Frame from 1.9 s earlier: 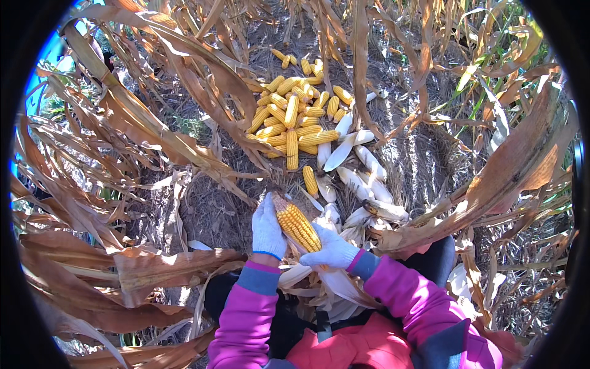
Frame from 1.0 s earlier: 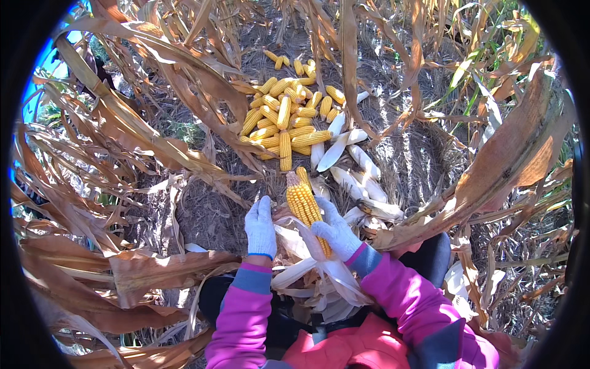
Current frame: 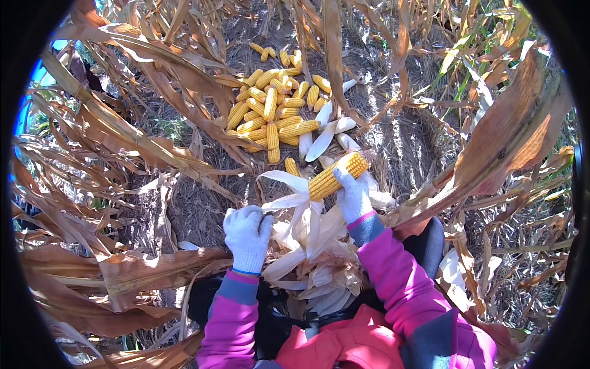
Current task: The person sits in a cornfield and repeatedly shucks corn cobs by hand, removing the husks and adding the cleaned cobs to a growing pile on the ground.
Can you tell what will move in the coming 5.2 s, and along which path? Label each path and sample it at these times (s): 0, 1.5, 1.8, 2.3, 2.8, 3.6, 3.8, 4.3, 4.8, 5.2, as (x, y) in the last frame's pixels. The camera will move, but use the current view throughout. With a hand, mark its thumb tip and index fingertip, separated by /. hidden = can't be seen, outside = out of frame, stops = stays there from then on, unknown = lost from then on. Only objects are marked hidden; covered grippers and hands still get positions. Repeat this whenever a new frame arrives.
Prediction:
ear of corn: (337, 175) (303, 280) (304, 272) (315, 280) (309, 258) (307, 274) (311, 272) (296, 264) (317, 312) (346, 294)
bunch of pale corn husks: (297, 203) (279, 175) (277, 191) (272, 198) (280, 192) (279, 195) (270, 188) (272, 188) (307, 184) (295, 190)
left hand: (275, 221)/(267, 216) (308, 240)/(298, 221) (296, 238)/(294, 225) (305, 253)/(302, 228) (304, 253)/(297, 225) (313, 240)/(311, 221) (318, 230)/(309, 221) (311, 229)/(298, 217) (332, 265)/(326, 241) (301, 241)/(306, 227)
right hand: (339, 171)/(347, 157) (287, 240)/(278, 220) (283, 246)/(279, 242) (325, 194)/(322, 215) (301, 226)/(297, 202) (329, 176)/(325, 194) (307, 203)/(300, 203) (313, 215)/(319, 192) (303, 205)/(301, 216) (315, 217)/(310, 216)

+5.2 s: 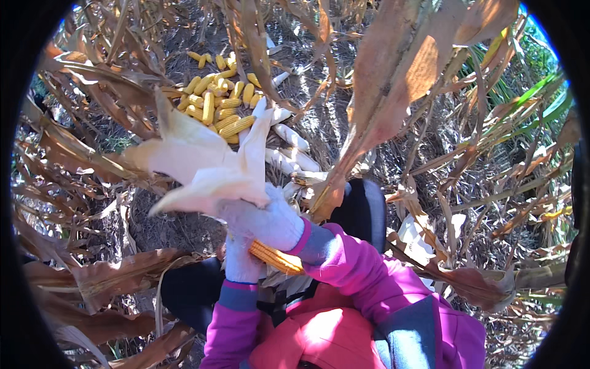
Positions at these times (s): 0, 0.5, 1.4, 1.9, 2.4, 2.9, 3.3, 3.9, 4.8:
ear of corn: (273, 256) (222, 221) (232, 212) (224, 214) (263, 233) (200, 69) stops
bunch of pale corn husks: (212, 171) (417, 148) hidden hidden hidden hidden hidden hidden hidden
ear of corn: (281, 162) (281, 162) (281, 162) (281, 162) (281, 162) (281, 162) (281, 162) (272, 166) (232, 202)
left hand: (243, 226)/(246, 213) (206, 193)/(209, 186) (177, 183)/(188, 182) (162, 191)/(180, 188) (161, 196)/(164, 188) (178, 202)/(185, 197) (183, 199)/(193, 203) (204, 191)/(212, 192) (237, 216)/(238, 199)
right hand: (232, 191)/(230, 192) (427, 145)/(401, 135) (409, 120)/(406, 121) (278, 213)/(281, 176) (246, 229)/(250, 235) (232, 110)/(240, 102) (291, 173)/(298, 165) (271, 177)/(288, 172) (215, 175)/(217, 167)

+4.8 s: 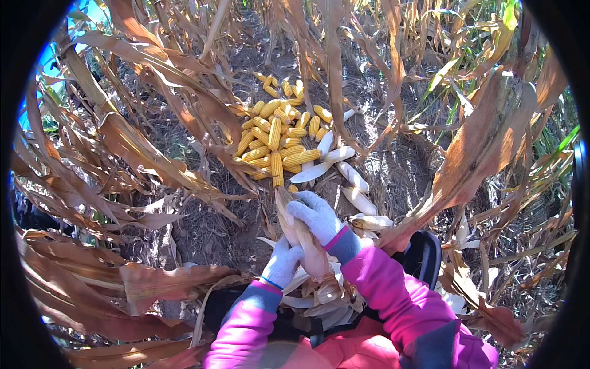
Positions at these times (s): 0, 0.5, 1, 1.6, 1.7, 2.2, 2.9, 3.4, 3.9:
ear of corn: (301, 232) (279, 223) (271, 221) (298, 227) (303, 232) (299, 238) (337, 205) (315, 190) (288, 231)
left hand: (304, 247)/(305, 231) (285, 228)/(289, 217) (268, 218)/(269, 212) (287, 226)/(287, 220) (284, 227)/(287, 223) (280, 223)/(287, 228) (324, 252)/(312, 242) (303, 226)/(290, 214) (294, 226)/(291, 213)
right hand: (292, 206)/(293, 197) (311, 189)/(307, 192) (316, 250)/(314, 250) (296, 257)/(302, 226) (298, 262)/(303, 227) (292, 263)/(303, 233) (349, 185)/(342, 177) (320, 231)/(323, 219) (298, 283)/(294, 272)

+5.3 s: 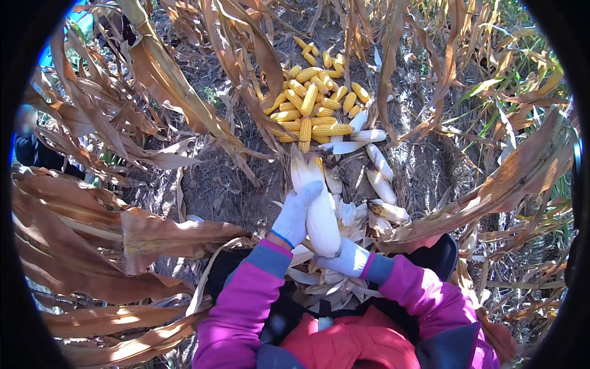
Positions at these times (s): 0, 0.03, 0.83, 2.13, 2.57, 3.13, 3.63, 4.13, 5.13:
ear of corn: (317, 210) (320, 209) (311, 192) (319, 209) (311, 209) (257, 185) (279, 187) (313, 206) (335, 203)
left hand: (307, 183)/(315, 187) (314, 184)/(321, 189) (309, 179)/(317, 173) (323, 199)/(319, 183) (312, 191)/(304, 181) (220, 159)/(228, 155) (248, 159)/(258, 155) (294, 178)/(302, 178) (302, 180)/(311, 191)
right hand: (316, 258)/(312, 249) (319, 261)/(314, 251) (355, 166)/(353, 154) (324, 168)/(319, 162) (341, 162)/(335, 163) (337, 275)/(339, 273) (345, 247)/(349, 226) (305, 235)/(309, 205) (333, 214)/(328, 197)

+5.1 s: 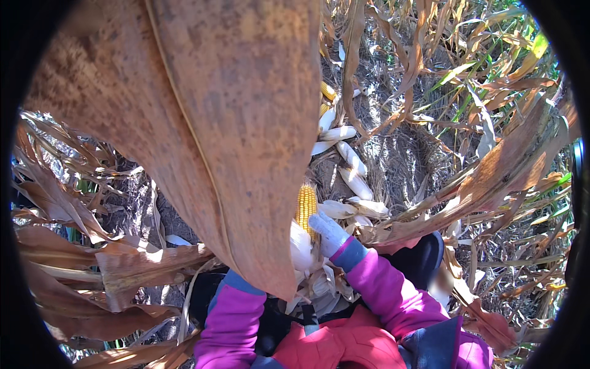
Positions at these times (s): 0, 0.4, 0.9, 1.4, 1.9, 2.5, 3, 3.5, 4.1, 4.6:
ear of corn: (305, 210) (297, 216) (374, 179) (300, 199) (299, 224) (256, 211) (265, 210) (269, 210) (266, 207) (287, 173)
bunch of pale corn husks: hidden (297, 255) (316, 207) (304, 248) (311, 263) (301, 243) (298, 255) (302, 264) (291, 257) (280, 219)
left hand: (268, 192)/(279, 201) (282, 199)/(279, 198) (281, 223)/(272, 210) (308, 222)/(290, 200) (313, 235)/(304, 214) (234, 189)/(243, 189) (238, 188)/(252, 183) (274, 202)/(267, 196) (273, 202)/(261, 195) (280, 205)/(282, 200)
right hand: (305, 222)/(299, 204) (294, 236)/(296, 204) (383, 171)/(377, 168) (308, 204)/(306, 182) (303, 199)/(299, 194) (309, 209)/(307, 215) (282, 245)/(283, 219) (277, 253)/(278, 245) (292, 243)/(289, 219) (284, 164)/(279, 169)

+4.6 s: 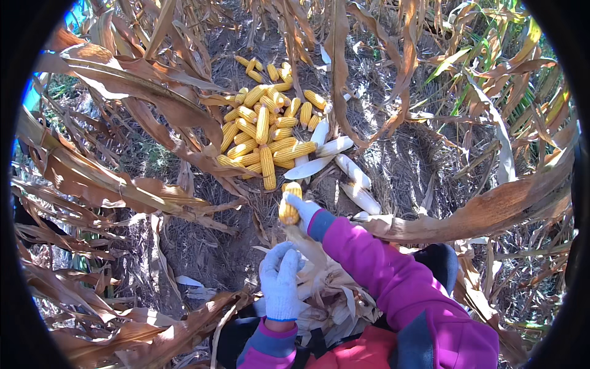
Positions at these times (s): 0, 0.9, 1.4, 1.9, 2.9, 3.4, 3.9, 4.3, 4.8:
bunch of pale corn husks: (290, 254) (272, 205) (228, 266) (233, 268) (233, 268) (233, 268) (233, 268) (233, 268) hidden
ear of corn: (347, 228) (347, 228) (347, 228) (344, 225) (296, 199) (289, 263) (338, 309) (346, 321) (284, 298)
left hand: (287, 254)/(289, 246) (285, 263)/(296, 255) (309, 263)/(320, 256) (307, 256)/(318, 253) (291, 254)/(300, 252) (289, 252)/(274, 235) (328, 284)/(315, 268) (301, 275)/(299, 260) (221, 250)/(232, 240)
right hand: (286, 194)/(282, 199) (284, 184)/(280, 174) (272, 284)/(264, 275) (314, 219)/(320, 210) (289, 219)/(305, 191) (320, 259)/(311, 239) (313, 258)/(309, 251) (330, 246)/(324, 251) (311, 297)/(310, 295)

